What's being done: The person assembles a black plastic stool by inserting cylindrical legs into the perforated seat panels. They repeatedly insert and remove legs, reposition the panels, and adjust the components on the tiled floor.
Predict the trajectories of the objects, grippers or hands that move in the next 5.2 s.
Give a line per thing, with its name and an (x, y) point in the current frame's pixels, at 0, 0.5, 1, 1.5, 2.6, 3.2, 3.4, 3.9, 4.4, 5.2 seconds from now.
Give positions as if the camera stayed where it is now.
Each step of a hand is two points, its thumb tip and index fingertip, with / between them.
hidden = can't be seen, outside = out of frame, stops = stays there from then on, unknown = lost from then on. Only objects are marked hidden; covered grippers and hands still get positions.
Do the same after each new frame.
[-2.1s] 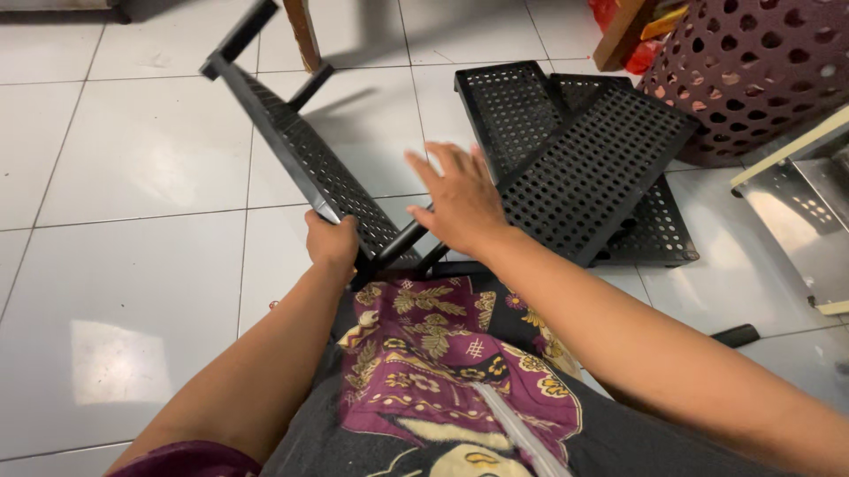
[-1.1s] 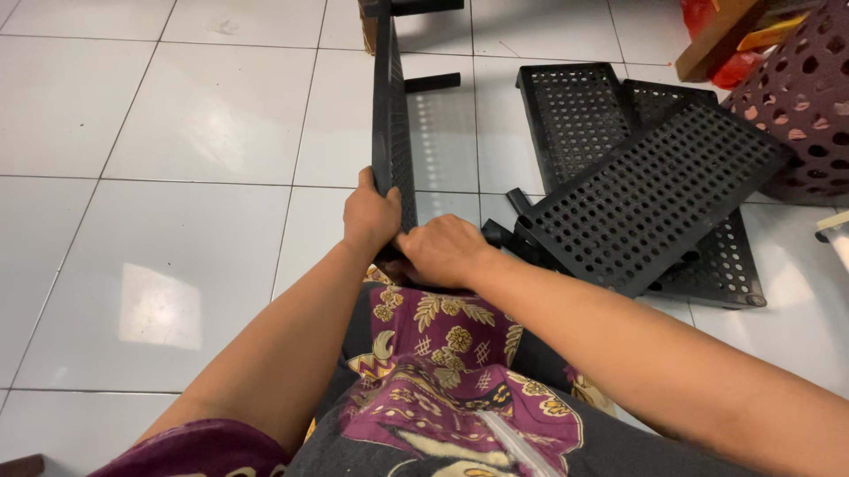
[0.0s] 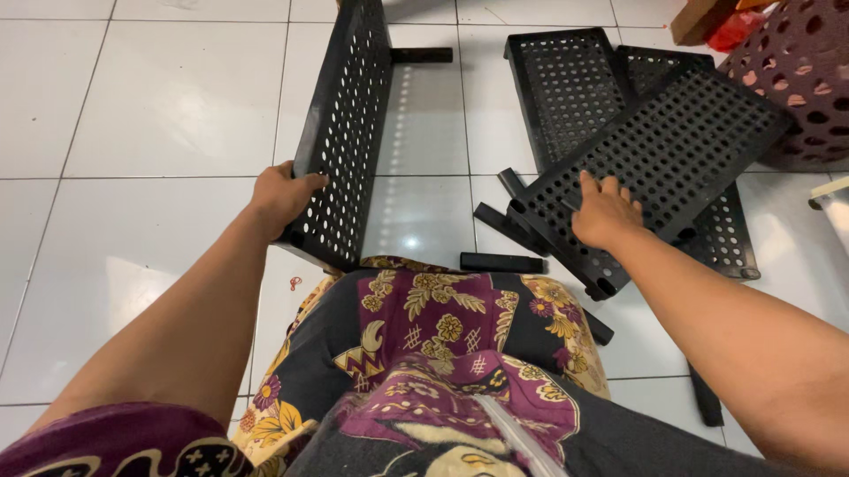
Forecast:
black perforated panel: (342, 139) (337, 113) (354, 129) (317, 241) (276, 257) (274, 245) (271, 239) (324, 168) (345, 187) (355, 197)
black plastic tube leg: (594, 223) (590, 224) (585, 226) hidden hidden (568, 226) (572, 229) (583, 238) stops
black plastic tube leg: hidden hidden (514, 62) (483, 162) (491, 165) (606, 229) (604, 236) (603, 226) stops
black plastic tube leg: (423, 56) (467, 11) (466, 124) (468, 225) (473, 238) (448, 235) (441, 223) (504, 237) (514, 222) (532, 216)
black plastic tube leg: (387, 263) (337, 254) (225, 282) (235, 401) hidden hidden hidden hidden hidden hidden
left hand: (323, 182)/(314, 178) (301, 182)/(285, 179) (229, 218)/(218, 201) (378, 191)/(380, 126) (418, 180)/(451, 133) (360, 189)/(318, 172) (353, 185)/(312, 174) (414, 152)/(377, 125) (427, 147)/(391, 121) (442, 148)/(397, 129)
right hand: (573, 215)/(583, 171) (446, 134)/(463, 48) (519, 90)/(547, 76) (473, 167)/(490, 156) (459, 158)/(487, 167) (564, 236)/(566, 200) (543, 220)/(554, 189) (486, 199)/(501, 191) (498, 194)/(518, 197) (506, 206)/(524, 207)

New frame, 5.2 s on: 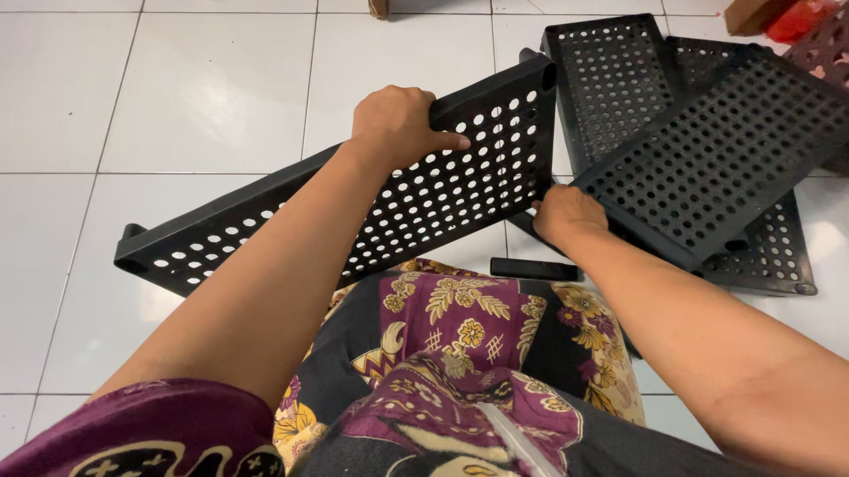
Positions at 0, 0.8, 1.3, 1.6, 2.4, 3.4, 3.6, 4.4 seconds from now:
black perforated panel: (378, 199) (356, 170) (459, 50) (453, 95) (399, 91) (404, 101) (420, 110) (430, 107)
black plastic tube leg: (564, 219) (554, 170) (621, 81) (549, 107) (409, 179) (399, 180) (435, 220) (422, 228)
left hand: (470, 148)/(423, 127) (462, 98)/(501, 17) (426, 95)/(414, 35) (368, 194)/(361, 146) (372, 177)/(367, 124) (369, 198)/(366, 137) (383, 181)/(379, 149) (397, 183)/(384, 132)
right hand: (535, 207)/(554, 208) (528, 153)/(550, 173) (583, 63)/(605, 68) (516, 110)/(551, 90) (371, 182)/(397, 170) (376, 197)/(384, 178) (393, 220)/(405, 221) (383, 232)/(406, 226)

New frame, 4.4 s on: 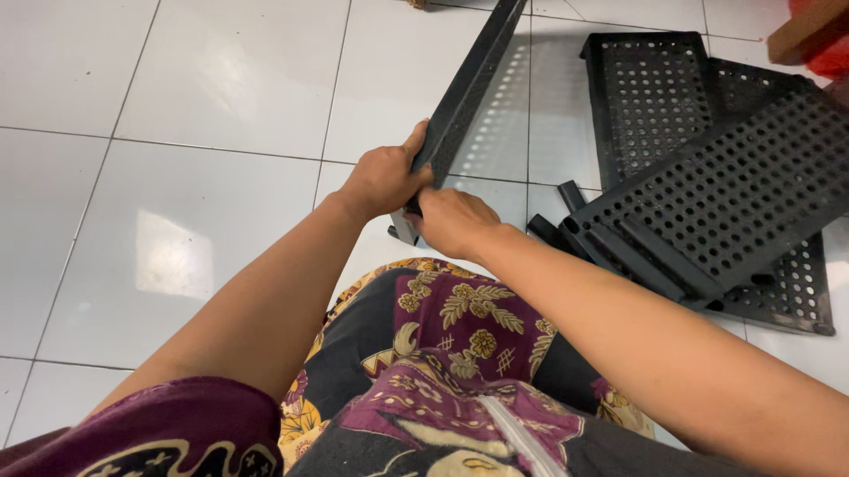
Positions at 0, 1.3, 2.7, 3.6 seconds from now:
black perforated panel: (464, 99) (462, 97) (400, 166) (323, 225)
black plastic tube leg: (444, 217) (454, 242) (587, 260) hidden
black plastic tube leg: hidden hidden (594, 189) (609, 243)
left hand: (424, 171)/(416, 119) (392, 145)/(389, 101) (296, 154)/(309, 105) (511, 195)/(533, 157)
right hand: (408, 218)/(428, 214) (436, 248)/(423, 219) (554, 144)/(570, 145) (595, 185)/(605, 207)

